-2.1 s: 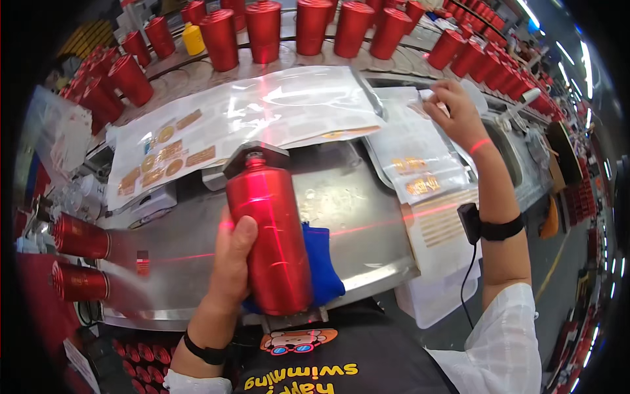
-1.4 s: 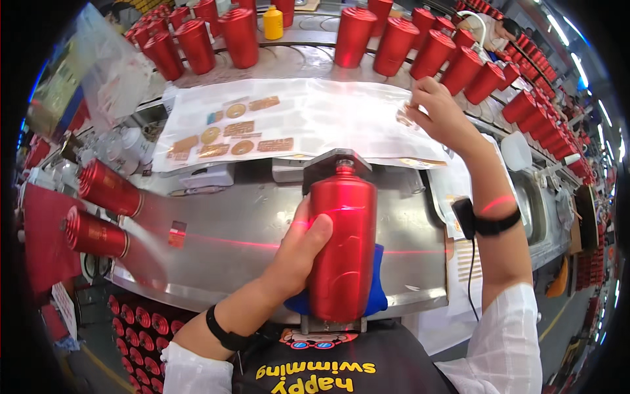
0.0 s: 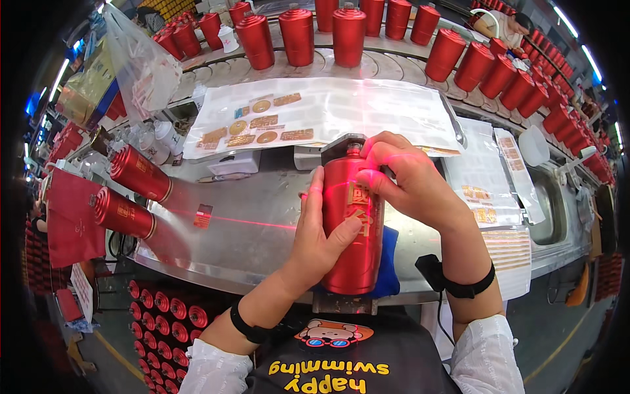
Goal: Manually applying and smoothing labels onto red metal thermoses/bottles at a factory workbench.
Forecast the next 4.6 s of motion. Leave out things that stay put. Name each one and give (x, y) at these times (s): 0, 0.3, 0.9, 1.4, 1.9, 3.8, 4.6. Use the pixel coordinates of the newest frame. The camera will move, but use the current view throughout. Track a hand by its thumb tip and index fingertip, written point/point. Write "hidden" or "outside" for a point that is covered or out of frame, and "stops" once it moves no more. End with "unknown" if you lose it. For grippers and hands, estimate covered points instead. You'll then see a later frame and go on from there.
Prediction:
left hand: (359, 220)/(321, 174) (357, 220)/(320, 173) (358, 220)/(321, 172) (347, 212)/(323, 173) (355, 217)/(322, 172) (353, 203)/(320, 158) (343, 197)/(322, 161)
right hand: (363, 179)/(375, 170) (363, 178)/(374, 170) (360, 178)/(372, 169) (359, 176)/(373, 167) (359, 177)/(371, 169) (364, 260)/(364, 220) (366, 256)/(369, 211)

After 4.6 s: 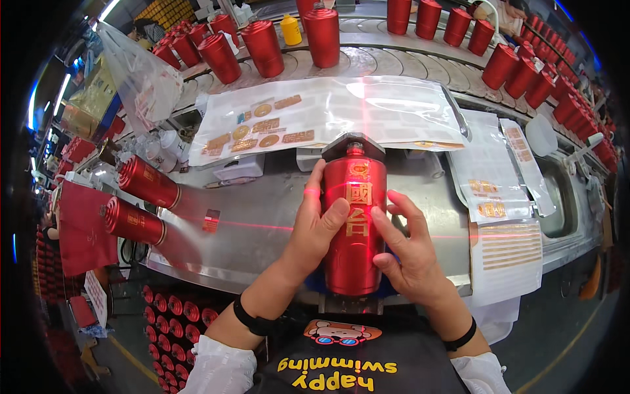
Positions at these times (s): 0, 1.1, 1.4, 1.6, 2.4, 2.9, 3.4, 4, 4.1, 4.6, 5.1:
gold Chinese character label: (358, 202) (361, 202) (358, 203) (354, 204) (359, 196) (350, 200) (345, 200) (346, 202) (346, 200) (358, 202) (368, 201)
green scraper card: hidden hidden hidden (394, 194) (420, 211) (410, 221) (406, 239) (395, 235) (383, 226) (373, 168) (376, 203)
left hand: (343, 199)/(324, 163) (355, 217)/(351, 165) (356, 198)/(362, 158) (328, 178)/(329, 147) (372, 254)/(380, 212) (360, 295)/(335, 216) (361, 207)/(328, 159) (341, 188)/(329, 159) (338, 190)/(325, 158) (360, 289)/(322, 219) (369, 296)/(329, 230)
right hand: (370, 258)/(371, 213) (368, 262)/(368, 222) (379, 254)/(384, 211) (388, 195)/(388, 169) (419, 194)/(420, 188) (409, 205)/(409, 200) (404, 226)/(404, 219) (396, 218)/(400, 207) (378, 221)/(383, 207) (372, 163)/(377, 145) (373, 207)/(380, 189)

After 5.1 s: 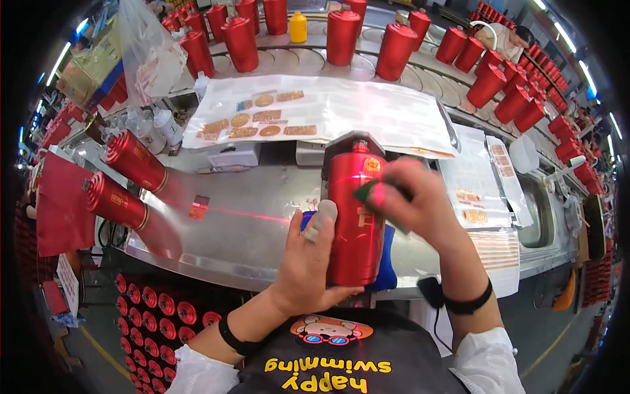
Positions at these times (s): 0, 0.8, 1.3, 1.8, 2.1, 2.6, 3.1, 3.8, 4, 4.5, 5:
gold band label with round emblem: (264, 99) (264, 99) (287, 95) (272, 90) (275, 130) (397, 208) (361, 223) (361, 258) (362, 247) (357, 247) (355, 246)
left hand: (363, 287)/(331, 219) (328, 285)/(337, 231) (283, 261)/(285, 222) (248, 161)/(237, 125) (315, 94)/(313, 85) (355, 168)/(366, 170) (320, 204)/(329, 198) (300, 245)/(305, 246) (304, 237)/(308, 239) stops
right hand: (373, 200)/(380, 184) (353, 81)/(327, 86) (321, 89)/(329, 79) (308, 74)/(310, 66) (326, 76)/(329, 60) (388, 222)/(395, 221) (391, 245)/(389, 240) (408, 259)/(411, 263) (405, 250)/(408, 255) (398, 246)/(402, 253) (394, 245)/(398, 252)

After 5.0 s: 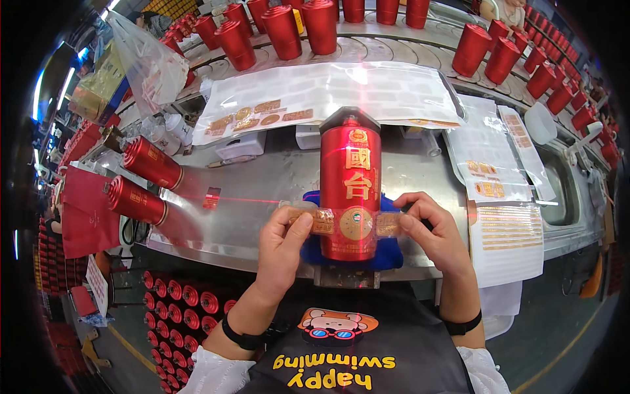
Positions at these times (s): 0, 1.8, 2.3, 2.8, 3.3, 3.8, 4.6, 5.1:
green scraper card: hidden hidden hidden hidden (371, 245) (368, 270) (411, 237) (373, 218)
left hand: (307, 218)/(315, 218) (345, 223)/(318, 169) (338, 235)/(317, 177) (346, 238)/(320, 172) (341, 232)/(317, 173) (340, 231)/(318, 174) (344, 260)/(366, 255) (342, 270)/(352, 266)
right hand: (400, 222)/(406, 230) (366, 236)/(382, 179) (367, 248)/(383, 179) (367, 240)/(381, 179) (387, 254)/(386, 246) (382, 280)/(380, 273) (417, 224)/(416, 220) (374, 224)/(376, 208)

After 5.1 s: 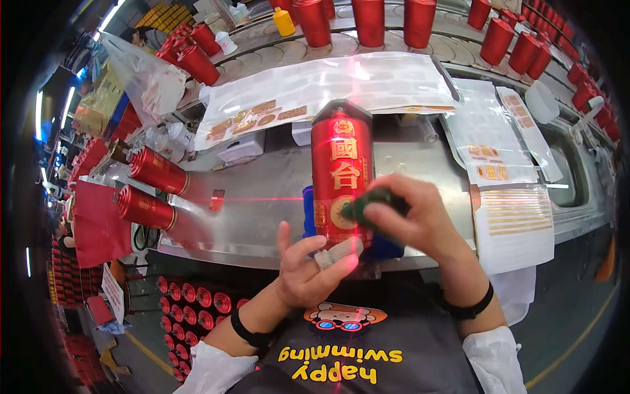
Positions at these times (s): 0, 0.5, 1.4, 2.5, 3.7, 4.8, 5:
gold Chinese character label: (345, 155) (358, 155) (373, 148) (371, 151) hidden hidden hidden
green scraper card: (369, 208) (386, 212) hidden hidden hidden hidden hidden
gold band label with round emblem: (344, 212) (359, 212) (355, 208) (347, 213) (350, 212) (355, 212) (356, 213)
left hand: (344, 262)/(352, 257) (334, 243)/(312, 207) (334, 208)/(317, 170) (333, 207)/(318, 169) (339, 254)/(324, 214) (325, 202)/(331, 176) (334, 207)/(330, 178)
right hand: (371, 214)/(372, 197) (379, 228)/(383, 206) (344, 215)/(380, 156) (371, 209)/(380, 160) (369, 210)/(385, 158) stops

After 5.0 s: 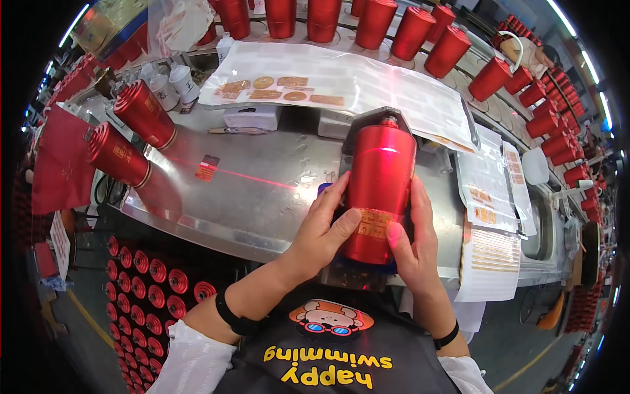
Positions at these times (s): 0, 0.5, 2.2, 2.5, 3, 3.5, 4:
left hand: (357, 213)/(347, 179) (346, 205)/(353, 163) (348, 220)/(343, 212) (348, 217)/(344, 219) (347, 216)/(343, 219) (354, 221)/(341, 219) (363, 221)/(337, 195)

